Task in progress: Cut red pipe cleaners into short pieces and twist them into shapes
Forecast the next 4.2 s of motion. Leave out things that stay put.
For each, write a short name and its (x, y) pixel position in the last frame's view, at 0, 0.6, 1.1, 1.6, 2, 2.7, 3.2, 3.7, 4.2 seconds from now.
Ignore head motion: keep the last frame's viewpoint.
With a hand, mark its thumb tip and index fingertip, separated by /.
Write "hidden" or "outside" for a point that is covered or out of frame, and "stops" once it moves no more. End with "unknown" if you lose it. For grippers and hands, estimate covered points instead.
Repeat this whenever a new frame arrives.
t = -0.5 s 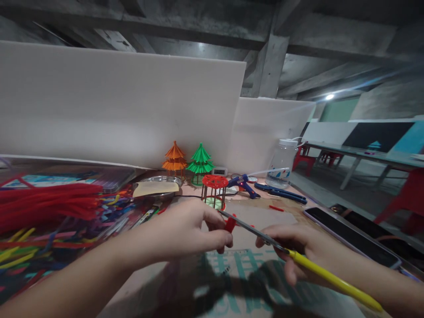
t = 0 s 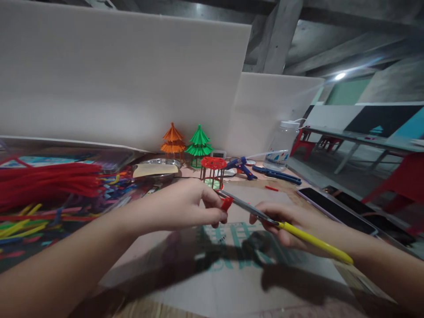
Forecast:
scissors with red and yellow handles: (277, 224) (274, 222) (273, 222) (273, 221) (273, 222) (270, 221) (260, 211) (241, 232) (241, 232)
short red pipe cleaner piece: (227, 201) (225, 203) (225, 203) (226, 201) (225, 203) (220, 196) (200, 197) (216, 202) (218, 211)
right hand: (267, 239)/(251, 222) (267, 242)/(250, 218) (266, 240)/(251, 220) (265, 242)/(251, 222) (267, 245)/(251, 224) (254, 234)/(254, 230) (255, 220)/(249, 209) (256, 215)/(251, 212) (245, 202)/(241, 203)

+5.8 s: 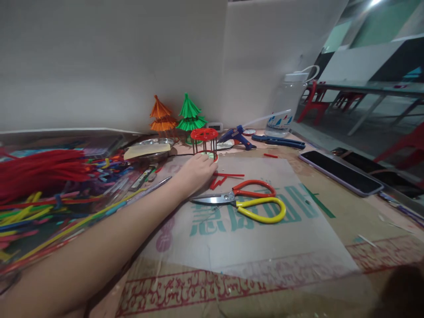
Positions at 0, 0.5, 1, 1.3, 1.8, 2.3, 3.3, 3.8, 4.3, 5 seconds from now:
left hand: (212, 172)/(210, 172) (212, 172)/(212, 171) (220, 172)/(217, 174) (217, 172)/(221, 174) (220, 169)/(220, 172) (247, 172)/(260, 167) (209, 176)/(213, 176) (209, 176)/(213, 176) (211, 176)/(214, 177) (225, 181)/(223, 181)

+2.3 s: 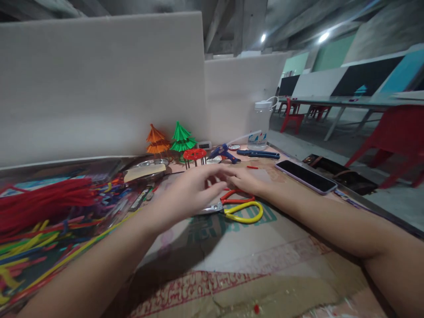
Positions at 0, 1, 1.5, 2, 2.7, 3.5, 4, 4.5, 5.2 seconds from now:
long red pipe cleaner: (217, 187) (217, 187) (217, 187) (217, 187) (218, 187) (224, 161) (214, 159) (212, 158) (208, 157)
short red pipe cleaner piece: (205, 196) (205, 196) (205, 196) (205, 196) (205, 192) (204, 187) (207, 191) (209, 192) (210, 187)
left hand: (226, 184)/(236, 179) (202, 189)/(205, 190) (202, 189)/(206, 190) (203, 189)/(206, 190) (216, 193)/(214, 193) (207, 189)/(206, 192) (209, 192)/(209, 197) (210, 193)/(211, 200) (202, 188)/(202, 203)

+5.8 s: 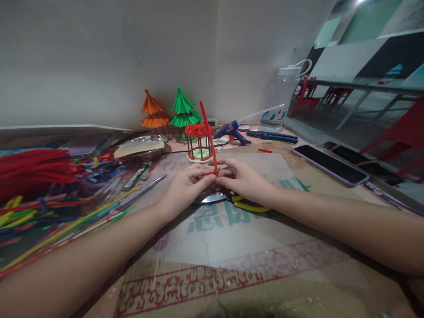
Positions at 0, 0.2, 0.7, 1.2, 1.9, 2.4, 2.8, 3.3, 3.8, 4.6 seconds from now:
scissors with red and yellow handles: (232, 197) (232, 197) (232, 197) (232, 197) (232, 197) (232, 197) (232, 197) (232, 197) (230, 194) (261, 173)
long red pipe cleaner: (210, 137) (203, 140) (203, 146) (203, 141) (204, 141) (203, 142) (209, 147) (204, 147) (203, 144) (209, 144)
right hand: (214, 181)/(207, 165) (214, 182)/(205, 167) (214, 187)/(219, 183) (215, 190)/(201, 173) (215, 190)/(201, 162) (215, 189)/(202, 169) (215, 187)/(204, 171) (222, 182)/(213, 162) (254, 194)/(223, 188) (258, 188)/(249, 175)

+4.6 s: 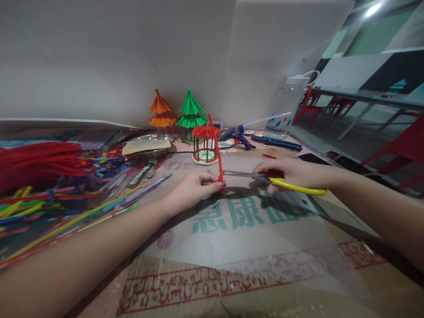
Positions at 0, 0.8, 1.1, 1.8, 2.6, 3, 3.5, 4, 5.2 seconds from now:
scissors with red and yellow handles: (267, 178) (266, 184) (266, 185) (267, 184) (249, 203) (233, 206) stops
long red pipe cleaner: (217, 147) (217, 147) (218, 148) (218, 156) (233, 160) (233, 161) (229, 146) (219, 149) (217, 157)
short red pipe cleaner piece: (222, 176) (223, 176) (222, 176) (222, 177) (209, 166) (211, 168) (215, 172) (218, 176) (216, 176)
left hand: (225, 186)/(226, 189) (225, 187)/(226, 192) (224, 187)/(226, 192) (224, 186)/(225, 190) (211, 169)/(212, 169) (215, 171)/(213, 176) (221, 174)/(220, 181) (223, 179)/(223, 187) (222, 175)/(221, 183)
right hand: (264, 193)/(253, 180) (265, 200)/(255, 190) (265, 201)/(254, 190) (262, 197)/(258, 194) (257, 205)/(242, 200) (228, 163)/(241, 168) (235, 163)/(236, 163) (218, 176)/(221, 175) (216, 180)/(223, 166)

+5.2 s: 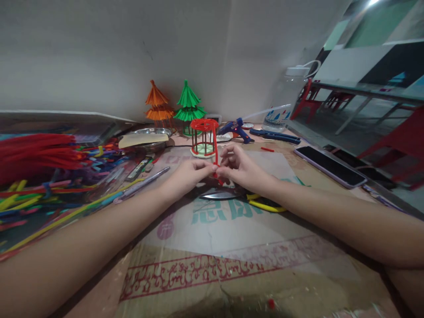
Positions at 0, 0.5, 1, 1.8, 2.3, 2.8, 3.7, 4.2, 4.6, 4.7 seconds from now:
long red pipe cleaner: (216, 148) (217, 145) (218, 144) (218, 144) (218, 142) (216, 143) (222, 147) (238, 148) (232, 150) (225, 148)
left hand: (221, 167)/(219, 175) (224, 172)/(220, 180) (222, 171)/(219, 178) (223, 169)/(221, 178) (224, 171)/(219, 180) (224, 172)/(219, 180) (226, 176)/(222, 182) stops
right hand: (215, 171)/(222, 158) (215, 182)/(218, 173) (213, 187)/(220, 172) (222, 186)/(228, 175) (215, 176)/(219, 175) (214, 176)/(218, 174) (234, 163)/(223, 153) (221, 166)/(222, 167) (223, 164)/(225, 164) (225, 161)/(226, 160)

